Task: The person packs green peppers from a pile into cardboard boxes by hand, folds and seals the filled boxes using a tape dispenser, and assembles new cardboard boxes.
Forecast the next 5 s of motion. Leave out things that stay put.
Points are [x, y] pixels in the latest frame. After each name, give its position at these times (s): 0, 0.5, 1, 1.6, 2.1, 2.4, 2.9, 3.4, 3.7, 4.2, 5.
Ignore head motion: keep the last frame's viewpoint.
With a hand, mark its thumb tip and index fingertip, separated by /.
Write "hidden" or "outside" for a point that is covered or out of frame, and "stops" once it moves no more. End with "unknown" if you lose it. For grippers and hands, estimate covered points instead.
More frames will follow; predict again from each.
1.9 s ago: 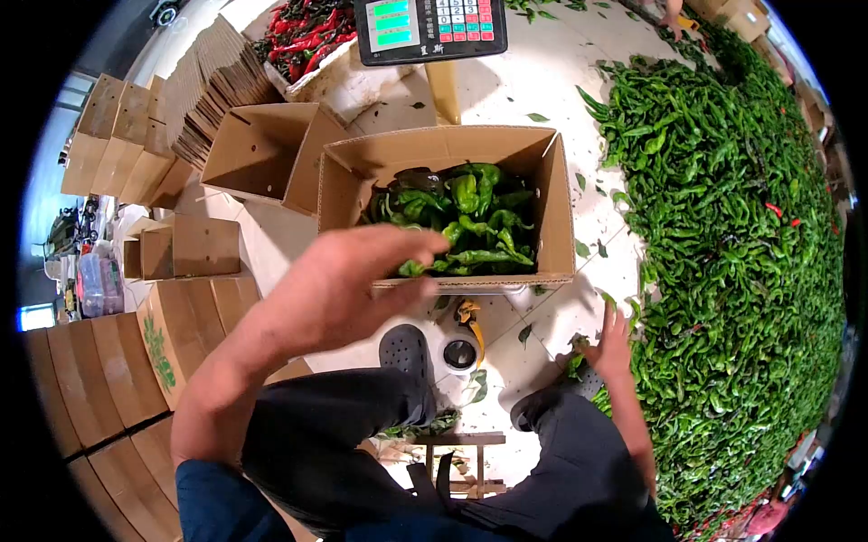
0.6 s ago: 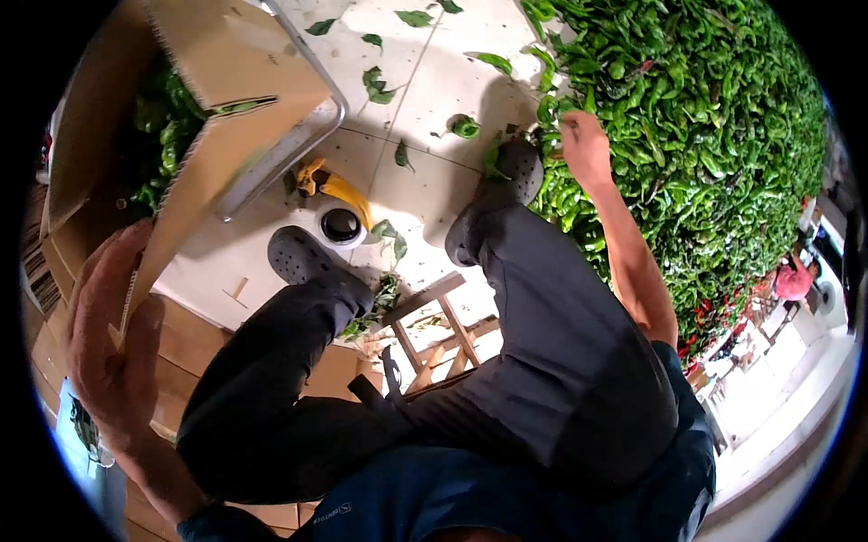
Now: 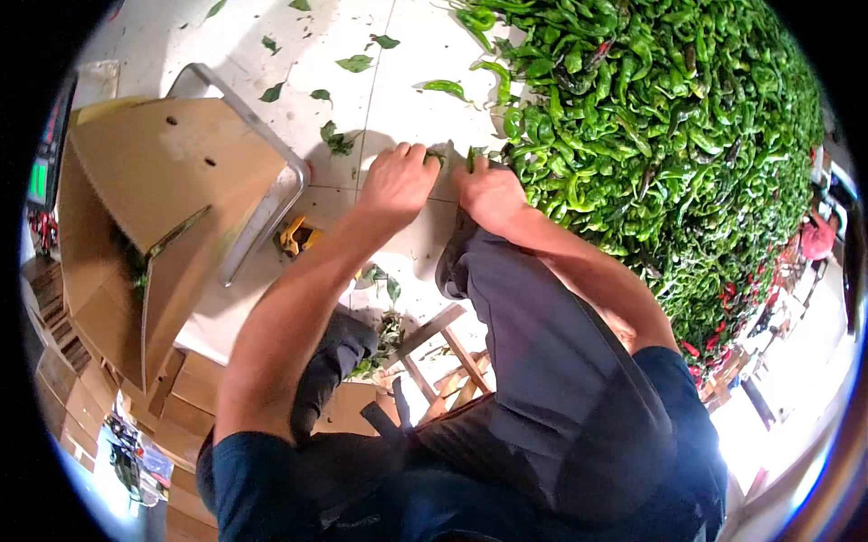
open cardboard box of green peppers: [156, 224] [156, 224] [156, 224] [156, 224] [156, 224] [156, 224] [144, 244] [131, 251] [132, 253] [129, 236] [162, 428]
small green pepper: [434, 157] [452, 89] [294, 158] [109, 332] hidden hidden hidden hidden hidden hidden hidden
handful of green peppers: [475, 160] [500, 86] [541, 122] [129, 253] [177, 250] [177, 250] [177, 250] [177, 250] [177, 250] hidden hidden
left hand: [417, 181]/[420, 171] [444, 102]/[440, 78] [445, 165]/[435, 143] [77, 361]/[61, 344] [115, 385]/[106, 373] [114, 381]/[106, 366] [102, 348]/[91, 322] [104, 351]/[82, 323] [101, 343]/[86, 317] [145, 381]/[118, 362] [191, 447]/[186, 447]
right hand: [468, 195]/[470, 177] [506, 100]/[519, 99] [544, 119]/[547, 105] [92, 338]/[72, 313] [124, 70]/[134, 52] [105, 80]/[120, 63] [90, 192]/[80, 154] [80, 187]/[73, 153] [92, 179]/[85, 138] [121, 222]/[75, 165] [184, 440]/[187, 436]

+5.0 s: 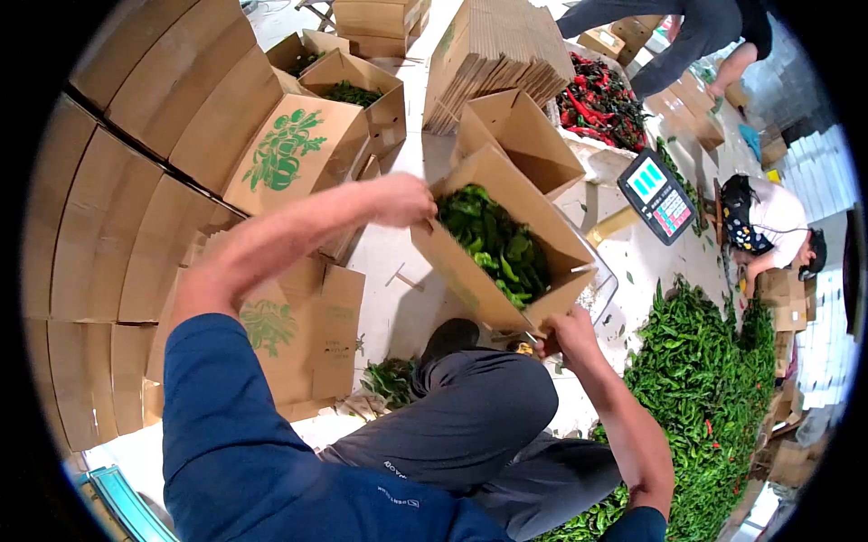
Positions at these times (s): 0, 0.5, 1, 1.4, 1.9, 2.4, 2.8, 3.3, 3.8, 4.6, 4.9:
open cardboard box of green peppers: [499, 244] [462, 106] [324, 4] [309, 35] [312, 37] [324, 33] stops
folding cardboard box with green print: [278, 332] [278, 332] [278, 332] [278, 332] [278, 332] [278, 332] [278, 332] [272, 325] [310, 320] [584, 293] [588, 305]
left hand: [424, 231]/[414, 214] [376, 63]/[370, 50] outside [271, 22]/[268, 24] [289, 16]/[286, 14] [402, 265]/[415, 249] [247, 357]/[222, 334] [229, 339]/[207, 327] [291, 308]/[282, 285] [546, 223]/[521, 198] [572, 244]/[538, 212]
right hand: [547, 318]/[542, 319] [507, 177]/[504, 179] outside [466, 91]/[464, 93] [522, 330]/[524, 328] [531, 287]/[535, 276] [512, 374]/[506, 354] [539, 386]/[532, 373] [553, 391]/[555, 374] [696, 347]/[686, 342] [682, 352]/[672, 347]

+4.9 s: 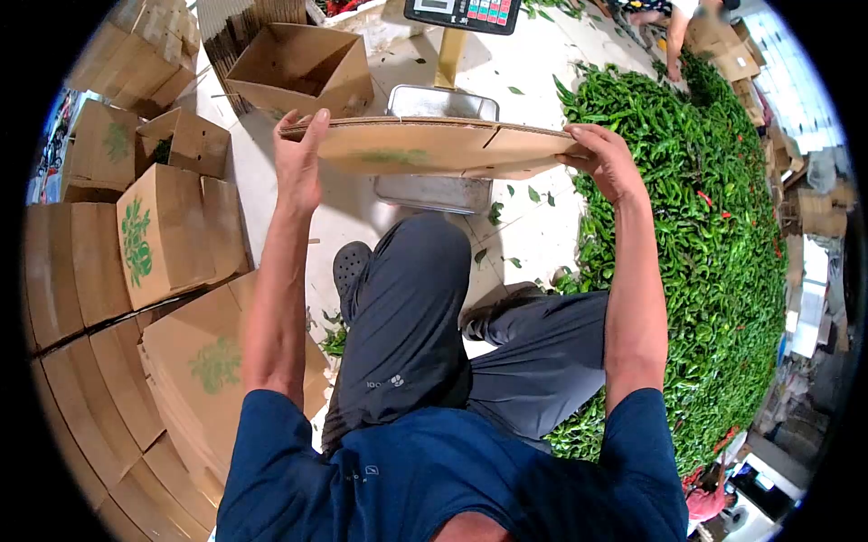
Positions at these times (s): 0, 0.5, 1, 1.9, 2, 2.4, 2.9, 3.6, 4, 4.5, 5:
folding cardboard box with green print: [441, 146] [442, 152] [452, 130] [461, 130] [464, 135] [474, 145] [467, 143] [451, 139] [447, 145] [437, 131] [433, 137]
left hand: [322, 116]/[296, 113] [342, 115]/[311, 106] [360, 111]/[354, 109] [434, 64]/[443, 36] [446, 74]/[460, 43] [449, 93]/[473, 68] [435, 80]/[442, 87] [398, 93]/[368, 64] [490, 129]/[485, 86] stops
right hand: [577, 128]/[565, 129] [580, 139]/[573, 145] [557, 114]/[566, 109] [533, 117]/[546, 107] [534, 119]/[541, 116] [531, 127]/[533, 130] [528, 114]/[547, 100] [510, 102]/[537, 94] [531, 129]/[524, 128] [425, 304]/[434, 295] [438, 262]/[442, 258]

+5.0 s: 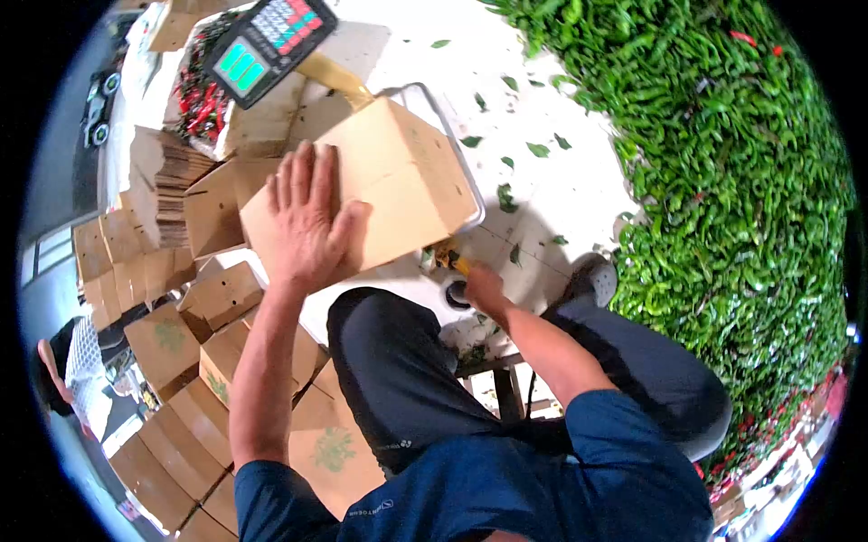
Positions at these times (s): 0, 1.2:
folding cardboard box with green print: [364, 192] [293, 252]
yellow tape dispenser: [456, 275] [347, 153]
left hand: [363, 202]/[326, 146] [307, 253]/[309, 196]
right hand: [470, 287]/[475, 277] [376, 173]/[354, 134]

